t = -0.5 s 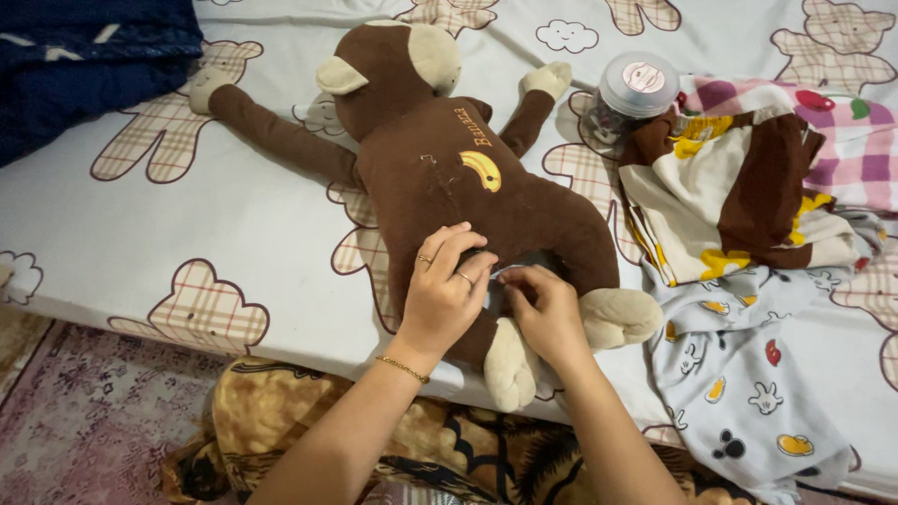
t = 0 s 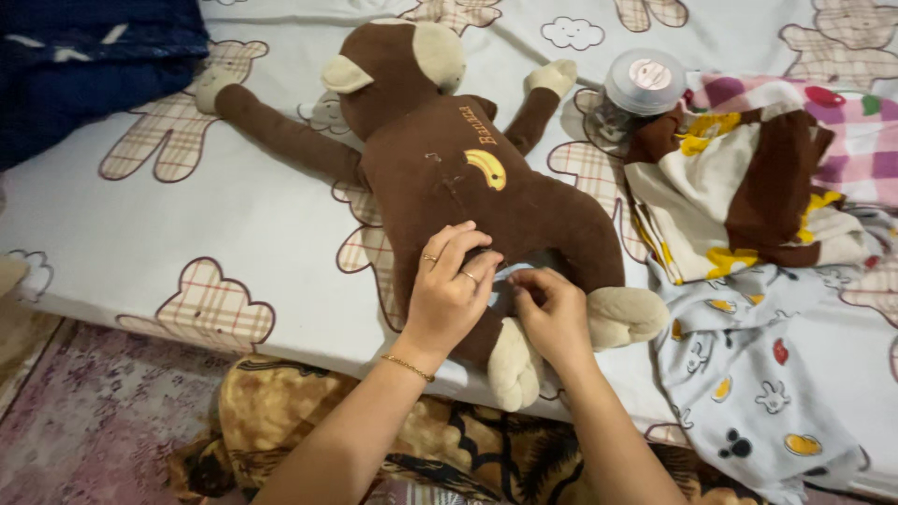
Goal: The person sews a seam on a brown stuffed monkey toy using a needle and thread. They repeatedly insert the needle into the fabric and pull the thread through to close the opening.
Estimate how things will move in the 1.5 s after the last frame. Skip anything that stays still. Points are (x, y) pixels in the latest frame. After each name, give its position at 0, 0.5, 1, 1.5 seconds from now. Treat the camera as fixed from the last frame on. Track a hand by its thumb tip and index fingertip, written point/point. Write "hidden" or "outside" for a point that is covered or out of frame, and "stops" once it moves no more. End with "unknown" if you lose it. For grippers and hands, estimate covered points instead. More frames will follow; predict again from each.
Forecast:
right hand: (519, 292)/(513, 281) (508, 278)/(504, 269) stops

